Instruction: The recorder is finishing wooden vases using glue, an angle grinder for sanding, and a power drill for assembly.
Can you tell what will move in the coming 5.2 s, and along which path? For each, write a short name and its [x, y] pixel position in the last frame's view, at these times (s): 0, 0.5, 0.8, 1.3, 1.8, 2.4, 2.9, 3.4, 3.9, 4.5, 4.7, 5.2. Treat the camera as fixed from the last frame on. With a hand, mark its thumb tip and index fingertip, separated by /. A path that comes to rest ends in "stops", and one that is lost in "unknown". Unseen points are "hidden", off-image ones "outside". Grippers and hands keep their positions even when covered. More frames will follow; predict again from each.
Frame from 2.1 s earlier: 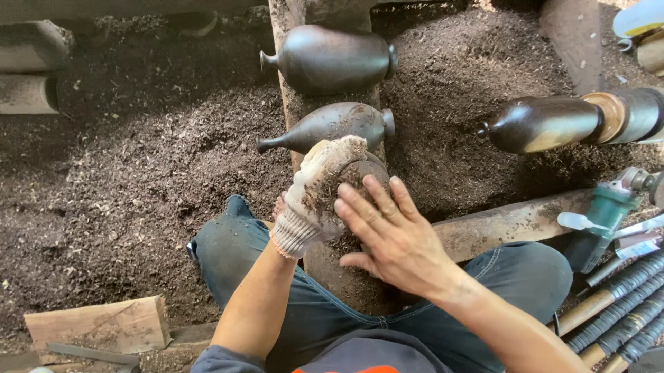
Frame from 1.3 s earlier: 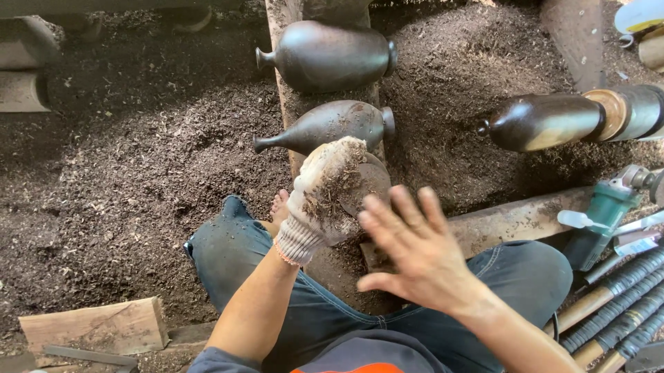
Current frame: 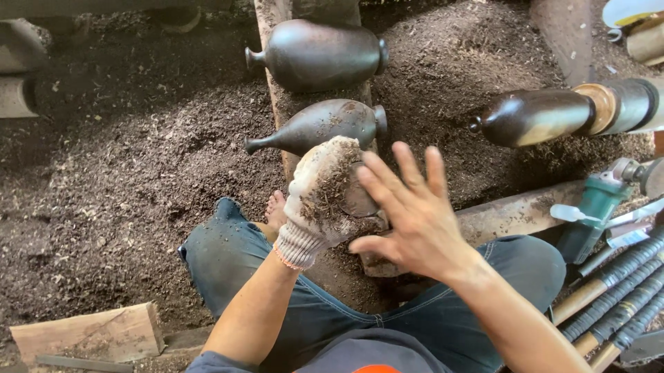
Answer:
dark wooden vase with flat round base: [358, 190] [355, 188] [356, 187] [353, 191] [357, 184] [358, 190] [360, 192] [356, 193] [356, 189] [374, 200] [374, 202] [354, 201]
left hand: [362, 211]/[348, 162] [359, 199]/[352, 158] [312, 170]/[340, 153] [318, 168]/[344, 151] [308, 176]/[339, 165] [334, 189]/[347, 158] [342, 204]/[343, 174] [356, 206]/[344, 163] [312, 185]/[334, 173] [357, 200]/[365, 143] [370, 209]/[385, 139] [360, 211]/[349, 160]
right hand: [350, 251]/[365, 168] [343, 259]/[356, 175] [325, 271]/[321, 199] [338, 251]/[354, 163] [341, 275]/[344, 186] [353, 261]/[363, 170] [348, 279]/[357, 207] [358, 254]/[379, 172] [335, 273]/[340, 194] [374, 258]/[382, 180] [369, 253]/[386, 181] [340, 266]/[354, 200]

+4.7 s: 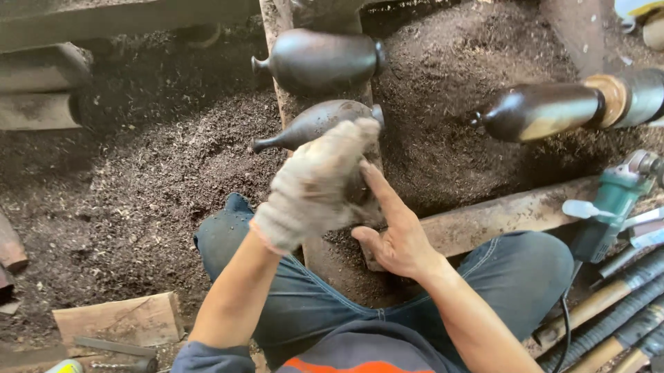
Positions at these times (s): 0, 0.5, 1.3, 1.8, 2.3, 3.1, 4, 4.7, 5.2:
dark wooden vase with flat round base: [359, 186] [343, 188] [349, 186] [347, 186] [349, 190] [354, 194] [366, 203] [348, 198] [351, 196]
left hand: [356, 193]/[364, 124] [350, 198]/[338, 149] [327, 176]/[340, 148] [306, 162]/[336, 147] [357, 208]/[342, 153] [322, 177]/[336, 163] [319, 195]/[333, 185] [346, 203]/[340, 160] [319, 183]/[336, 161]
right hand: [355, 236]/[372, 168] [328, 249]/[339, 185] [334, 254]/[353, 184] [338, 253]/[348, 176] [339, 274]/[355, 197] [337, 278]/[352, 196] [337, 291]/[349, 218] [336, 265]/[337, 187] [346, 263]/[347, 185]

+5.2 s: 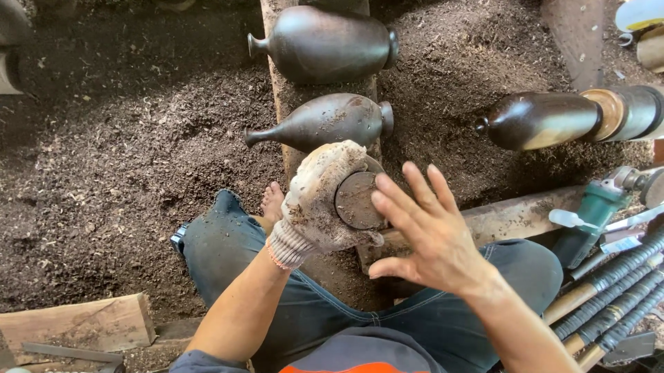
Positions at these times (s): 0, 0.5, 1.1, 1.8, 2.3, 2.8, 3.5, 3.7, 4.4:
left hand: [330, 184]/[348, 160] [369, 220]/[365, 167] [374, 225]/[367, 166] [378, 225]/[365, 159] [371, 222]/[364, 164] [361, 216]/[360, 164] [371, 221]/[362, 161] [375, 223]/[364, 159] [320, 175]/[353, 159]
right hand: [366, 275]/[376, 193] [367, 296]/[385, 216] [364, 289]/[379, 196] [371, 306]/[388, 229] [360, 289]/[384, 221] [360, 295]/[381, 215] [339, 295]/[362, 217] [350, 307]/[372, 234] [358, 293]/[374, 214]

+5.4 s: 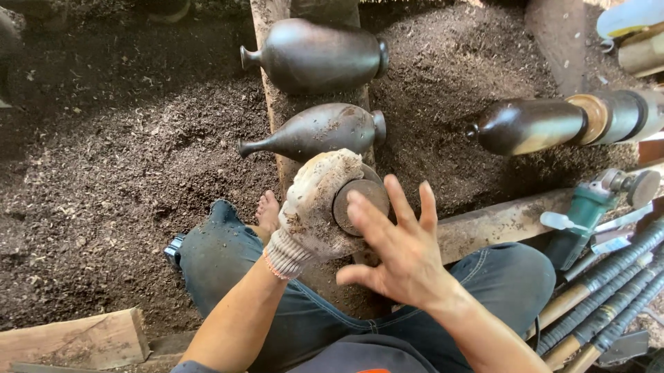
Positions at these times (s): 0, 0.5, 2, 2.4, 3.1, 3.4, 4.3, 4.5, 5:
dark wooden vase with flat round base: [361, 206] [380, 210] [351, 208] [372, 221] [379, 222] stops
small translucent glue bottle: [558, 221] [558, 221] [572, 196] [482, 240] [470, 232] [466, 231] [462, 233] [456, 225] [467, 236]
left hand: [315, 179]/[343, 168] [399, 246]/[383, 172] [332, 220]/[327, 163] [283, 206]/[268, 194] [292, 202]/[262, 193] [288, 206]/[263, 196] [291, 209]/[264, 196] [293, 212]/[265, 196] [286, 201]/[264, 195]
right hand: [336, 285]/[355, 209] [393, 270]/[427, 217] [552, 204]/[566, 178] [474, 264]/[480, 221] [451, 247]/[459, 210] [447, 245]/[456, 206] [442, 247]/[449, 211] [438, 242]/[443, 209] [446, 246]/[450, 213]

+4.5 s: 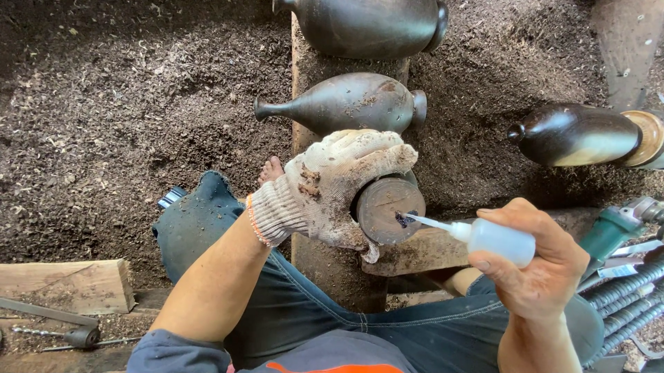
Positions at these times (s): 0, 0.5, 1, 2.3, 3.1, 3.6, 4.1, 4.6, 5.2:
small translucent glue bottle: [496, 241] [506, 254] [515, 247] [498, 227] [488, 222] [499, 222] [499, 217] [492, 220] [478, 218]
left hand: [302, 181]/[275, 160] [295, 168]/[273, 158] [302, 181]/[275, 162] [297, 175]/[276, 165] [302, 182]/[278, 163] [302, 176]/[279, 159] [299, 170]/[277, 159] [303, 177]/[279, 158] [296, 171]/[277, 161]
right hand: [478, 260]/[488, 222] [485, 266]/[495, 228] [492, 260]/[500, 225] [481, 240]/[488, 207] [476, 240]/[487, 206] [483, 236]/[495, 202] [481, 233]/[495, 199] [479, 237]/[487, 205] [463, 235]/[474, 202]

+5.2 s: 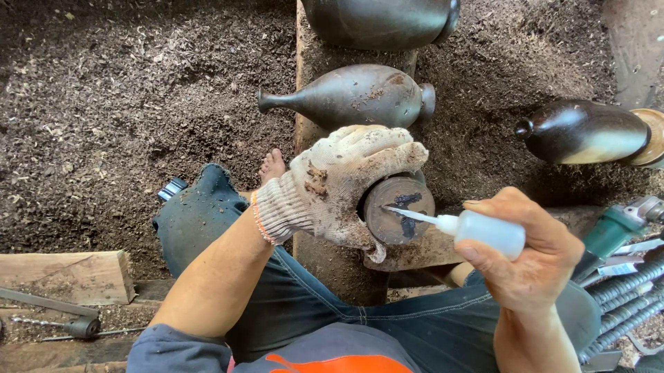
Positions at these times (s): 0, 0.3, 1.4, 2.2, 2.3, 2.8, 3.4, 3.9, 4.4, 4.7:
small translucent glue bottle: [485, 233] [482, 233] [510, 227] [513, 236] [509, 238] [495, 260] [497, 261] [506, 258] [493, 251] [509, 252]
left hand: [293, 166]/[274, 156] [290, 160]/[277, 155] [282, 172]/[264, 161] [272, 155]/[291, 164] [270, 157]/[289, 167] [264, 166]/[280, 173] [264, 169]/[276, 175] [267, 160]/[274, 167] [286, 158]/[274, 165] [307, 183]/[283, 146]
right hand: [465, 244]/[477, 210] [467, 247]/[478, 213] [484, 237]/[499, 203] [499, 243]/[506, 214] [492, 246]/[500, 216] [475, 271]/[484, 234] [473, 271]/[484, 232] [490, 268]/[497, 229] [478, 264]/[484, 229] [489, 263]/[494, 232]

